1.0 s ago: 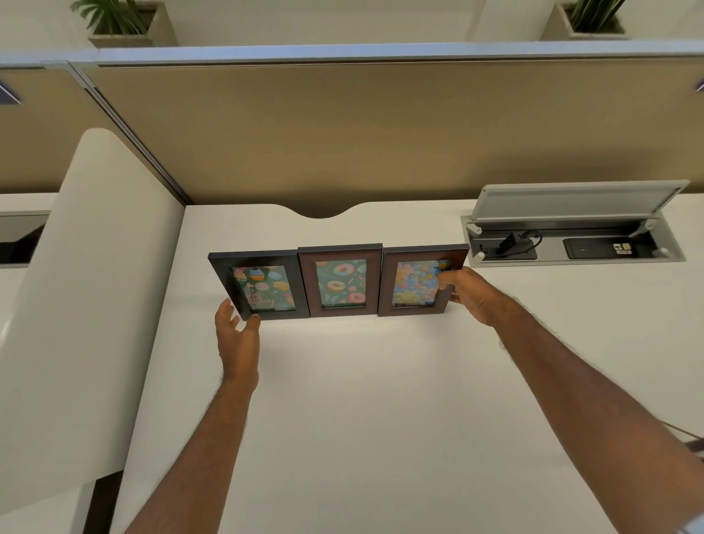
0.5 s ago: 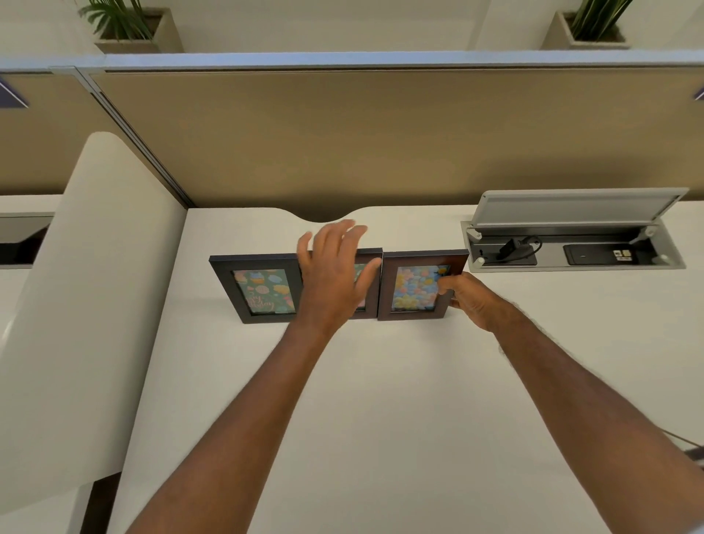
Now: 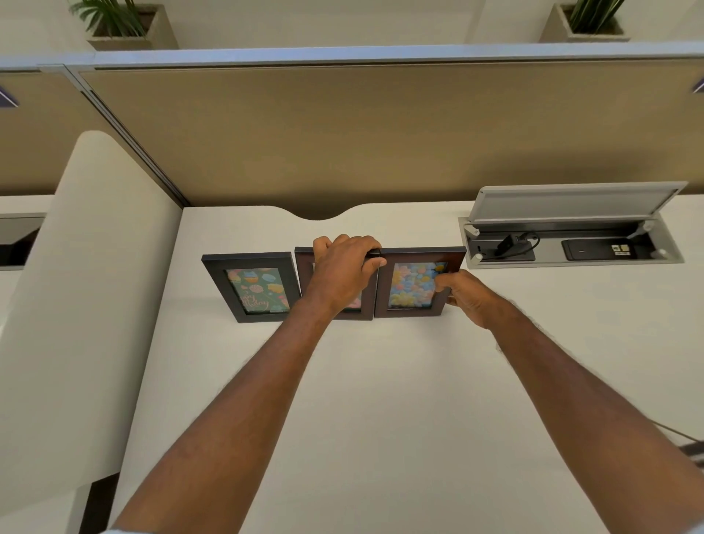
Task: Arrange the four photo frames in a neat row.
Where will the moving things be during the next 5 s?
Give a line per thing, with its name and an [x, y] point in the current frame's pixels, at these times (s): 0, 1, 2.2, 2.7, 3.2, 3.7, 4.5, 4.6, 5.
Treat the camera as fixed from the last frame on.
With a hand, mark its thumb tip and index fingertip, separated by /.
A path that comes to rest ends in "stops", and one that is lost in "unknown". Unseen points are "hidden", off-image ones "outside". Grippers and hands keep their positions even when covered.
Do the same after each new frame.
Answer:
brown photo frame with multicolored picture: hidden hidden outside outside outside [637, 386] [504, 289] [498, 290] [496, 287]
left hand: [384, 255]/[379, 252] [379, 258]/[379, 246] [520, 413]/[512, 388] outside/[669, 441] outside [594, 349]/[585, 357] [416, 284]/[410, 249] stops
right hand: [434, 287]/[430, 276] [433, 290]/[429, 278] [547, 467]/[554, 437] outside outside [626, 374]/[595, 356] [522, 293]/[512, 283] [518, 292]/[509, 283] [515, 288]/[505, 278]

